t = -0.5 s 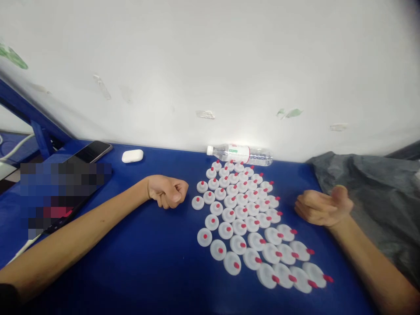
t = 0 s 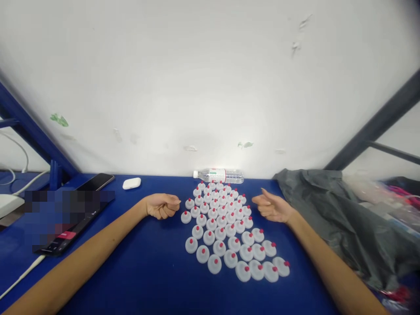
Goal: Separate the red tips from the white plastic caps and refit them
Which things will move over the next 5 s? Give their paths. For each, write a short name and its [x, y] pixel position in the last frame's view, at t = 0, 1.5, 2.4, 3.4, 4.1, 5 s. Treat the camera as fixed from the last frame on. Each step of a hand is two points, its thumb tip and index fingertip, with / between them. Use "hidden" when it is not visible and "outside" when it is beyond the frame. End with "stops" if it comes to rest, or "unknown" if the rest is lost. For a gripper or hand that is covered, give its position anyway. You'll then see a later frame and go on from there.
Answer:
white plastic cap: [186, 217] [183, 218] [186, 214] [202, 214] [217, 244] [257, 194]
small red tip: [186, 214] [184, 209] hidden hidden [206, 239] [184, 213]
left hand: [179, 202]/[166, 204] [186, 213]/[185, 209] [182, 212]/[182, 209] [196, 214]/[194, 212] [204, 241]/[210, 238] [175, 200]/[175, 204]
right hand: [260, 188]/[266, 203] [252, 197]/[252, 202] [252, 195]/[248, 201] [228, 220]/[224, 207] [211, 254]/[207, 234] [254, 191]/[256, 190]

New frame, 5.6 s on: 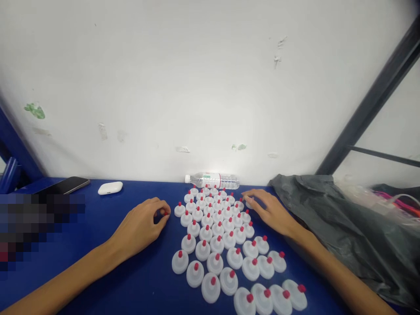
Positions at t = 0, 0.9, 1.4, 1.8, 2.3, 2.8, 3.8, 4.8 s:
white plastic cap: hidden [219, 236] [208, 259] [252, 190] [242, 206] stops
small red tip: hidden [207, 240] [185, 224] [172, 215] [161, 207] hidden hidden [163, 217]
white plastic cap: hidden hidden hidden hidden hidden hidden [190, 230] [240, 193]
small red tip: hidden hidden hidden hidden hidden hidden [184, 236] [150, 199]
left hand: [167, 214]/[169, 216] [199, 254]/[203, 237] [198, 261]/[195, 279] [160, 199]/[156, 209] [160, 211]/[166, 210] [162, 211]/[166, 217] [189, 239]/[186, 237] [157, 200]/[155, 203]
right hand: [247, 200]/[242, 200] [228, 247]/[219, 244] [217, 268]/[211, 267] [251, 193]/[248, 187] [243, 202]/[242, 204] [239, 199]/[227, 196] [201, 237]/[197, 246] [242, 192]/[241, 199]

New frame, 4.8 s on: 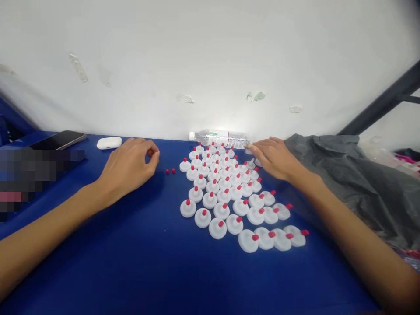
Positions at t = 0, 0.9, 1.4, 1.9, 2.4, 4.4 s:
small red tip: [150, 153] hidden hidden [159, 172] stops
white plastic cap: hidden hidden [230, 159] [204, 194] [244, 150] [237, 154]
left hand: [158, 155]/[156, 158] [163, 166]/[161, 172] [177, 167]/[177, 165] [197, 193]/[195, 196] [160, 156]/[158, 163] [168, 164]/[174, 166]
right hand: [252, 149]/[249, 157] [237, 149]/[226, 155] [229, 165]/[223, 161] [210, 195]/[202, 202] [246, 149]/[239, 147] unknown

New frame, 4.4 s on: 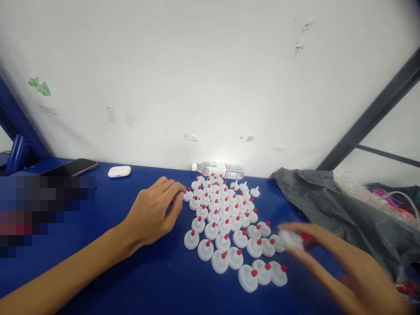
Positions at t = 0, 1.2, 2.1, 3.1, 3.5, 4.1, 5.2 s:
white plastic cap: hidden hidden hidden [243, 183] [226, 218] [220, 227] [255, 193]
left hand: [180, 195]/[184, 196] [163, 182]/[162, 188] [161, 197]/[164, 199] [167, 184]/[171, 184] [200, 216]/[204, 206] [202, 232]/[203, 242] [182, 208]/[179, 211]

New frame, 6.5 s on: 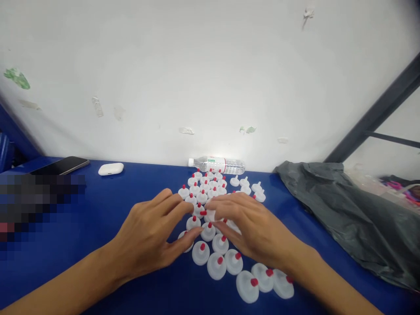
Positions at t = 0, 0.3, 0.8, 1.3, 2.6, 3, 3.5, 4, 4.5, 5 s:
white plastic cap: [211, 214] [208, 225] [209, 216] [234, 183] hidden hidden hidden hidden hidden hidden
small red tip: [203, 213] [197, 225] hidden hidden hidden hidden hidden hidden hidden hidden
white plastic cap: hidden hidden hidden hidden [215, 170] [192, 204] [216, 182] [226, 178] hidden hidden
small red tip: hidden hidden hidden hidden [209, 165] [184, 204] hidden hidden hidden hidden
left hand: [194, 223]/[190, 217] [196, 231]/[195, 233] [182, 211]/[170, 238] [172, 199]/[169, 203] [169, 194]/[172, 195] [181, 206]/[181, 213] [170, 184]/[158, 205] [167, 185]/[165, 187] [160, 188]/[162, 189] [157, 187]/[160, 194]
right hand: [220, 222]/[212, 219] [216, 235]/[208, 237] [225, 219]/[216, 228] [241, 187]/[230, 183] [213, 174]/[212, 170] [191, 215]/[190, 202] [214, 191]/[212, 191] [227, 176]/[221, 178] [221, 174]/[215, 174] [217, 174]/[216, 170]

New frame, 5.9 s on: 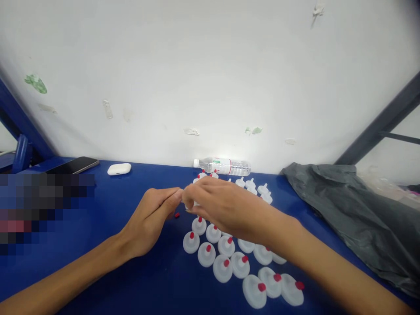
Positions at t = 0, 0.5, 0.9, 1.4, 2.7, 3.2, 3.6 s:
white plastic cap: [193, 204] [226, 176] hidden hidden hidden hidden hidden
white plastic cap: hidden hidden hidden hidden [200, 189] [189, 202] hidden
small red tip: hidden hidden hidden hidden [194, 185] [184, 189] hidden
left hand: [180, 188]/[170, 213] [163, 184]/[161, 187] [161, 188]/[161, 191] [161, 188]/[162, 190] [180, 193]/[176, 193] [181, 199]/[178, 214] [170, 179]/[157, 205]
right hand: [200, 203]/[189, 208] [227, 175]/[220, 173] [226, 178]/[219, 176] [226, 178]/[219, 178] [201, 195]/[201, 188] [189, 212]/[195, 207] [206, 187]/[190, 195]

